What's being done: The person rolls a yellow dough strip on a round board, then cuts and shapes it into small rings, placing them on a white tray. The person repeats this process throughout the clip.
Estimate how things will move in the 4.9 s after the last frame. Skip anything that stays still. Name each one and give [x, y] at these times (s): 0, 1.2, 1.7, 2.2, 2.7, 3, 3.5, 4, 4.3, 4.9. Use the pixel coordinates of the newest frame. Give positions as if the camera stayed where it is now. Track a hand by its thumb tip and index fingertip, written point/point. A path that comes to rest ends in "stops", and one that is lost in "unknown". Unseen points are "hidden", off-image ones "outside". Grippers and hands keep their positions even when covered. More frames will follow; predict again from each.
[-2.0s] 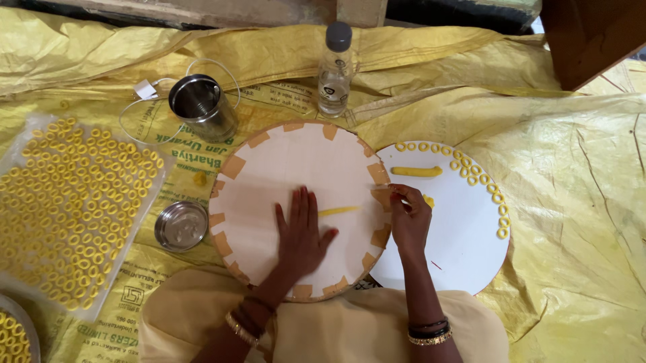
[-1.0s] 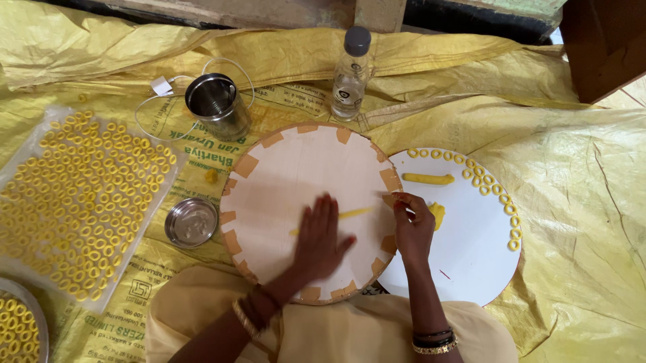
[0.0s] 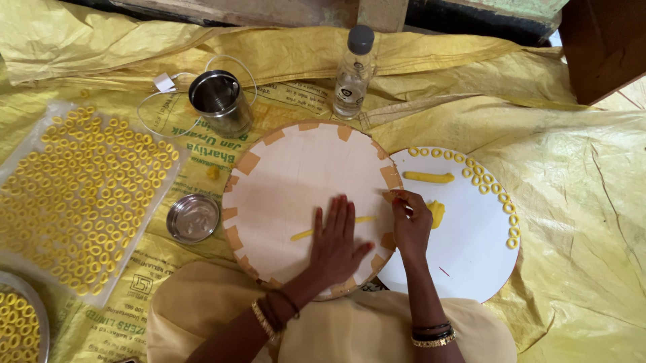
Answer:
thin yellow dough strip: [332, 227] [328, 212] [321, 184] [327, 216] [319, 185] stops
left hand: [372, 244]/[348, 204] [339, 224]/[319, 188] [330, 175]/[315, 141] [342, 242]/[335, 203] [300, 184]/[280, 157] [260, 214]/[241, 187] [225, 214]/[226, 189] [215, 215]/[224, 194] [223, 195]/[240, 181] [246, 175]/[258, 160]
right hand: [396, 201]/[395, 193] [396, 200]/[394, 191] [397, 198]/[395, 190] [395, 199]/[393, 193] [399, 210]/[397, 203] [396, 240]/[395, 230] [562, 343]/[551, 309] outside outside [302, 190]/[310, 167]

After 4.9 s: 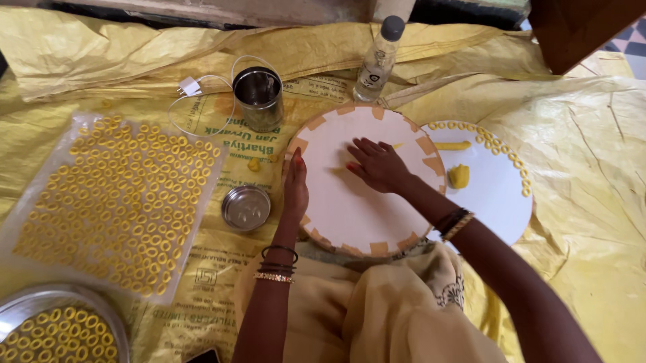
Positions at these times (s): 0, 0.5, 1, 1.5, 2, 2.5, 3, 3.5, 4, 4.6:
thin yellow dough strip: [367, 158] [366, 161] [364, 161] [363, 165] [357, 156] [369, 179] [358, 149] [378, 181] [359, 154] [367, 159]
right hand: [350, 167]/[351, 147] [321, 169]/[322, 141] [324, 174]/[326, 146] [324, 183]/[322, 155] [313, 150]/[317, 125] [331, 214]/[329, 184] [323, 132]/[324, 109] [377, 199]/[373, 170] [336, 141]/[336, 115] [357, 158]/[353, 132]

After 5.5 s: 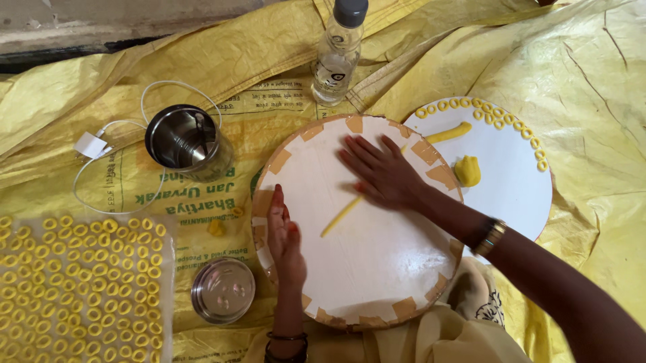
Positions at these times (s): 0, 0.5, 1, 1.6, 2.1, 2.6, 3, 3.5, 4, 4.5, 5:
thin yellow dough strip: [363, 192] [358, 177] [356, 199] [348, 189] [365, 207] [364, 195] [372, 199] [371, 192] [366, 181] [358, 173] [371, 195]
left hand: [292, 221]/[276, 190] [321, 216]/[318, 213] [302, 218]/[297, 201] [287, 217]/[267, 191] stops
right hand: [353, 185]/[342, 151] [381, 167]/[367, 155] [391, 189]/[381, 172] [335, 165]/[332, 130] [367, 202]/[371, 163] [361, 183]/[354, 149] [373, 196]/[367, 159] [376, 182]/[372, 146] [364, 159]/[370, 124] [336, 171]/[337, 136] [366, 216]/[367, 174]

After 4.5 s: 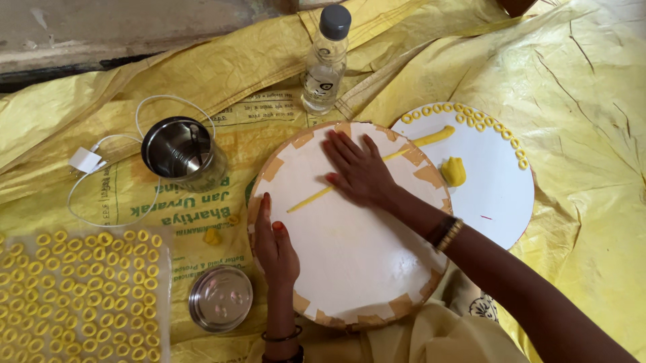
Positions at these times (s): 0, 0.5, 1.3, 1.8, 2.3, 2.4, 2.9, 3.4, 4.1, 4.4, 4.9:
thin yellow dough strip: [349, 177] [363, 198] [373, 208] [356, 182] [369, 201] [364, 193] [371, 209] [358, 182] [370, 216] [348, 180] [374, 215]
left hand: [278, 222]/[264, 196] [279, 220]/[265, 196] [280, 220]/[267, 196] [280, 221]/[267, 196] [276, 222]/[265, 197] [273, 222]/[263, 197] [265, 222]/[266, 196] [251, 233]/[255, 197] [241, 234]/[253, 195] [238, 238]/[250, 198] [236, 238]/[250, 196]
right hand: [328, 176]/[328, 143] [359, 218]/[358, 178] [379, 234]/[378, 194] [356, 186]/[357, 148] [315, 228]/[309, 188] [299, 210]/[297, 171] [326, 241]/[313, 207] [291, 174]/[288, 141] [314, 270]/[307, 230] [268, 183]/[268, 148] [312, 288]/[302, 248]

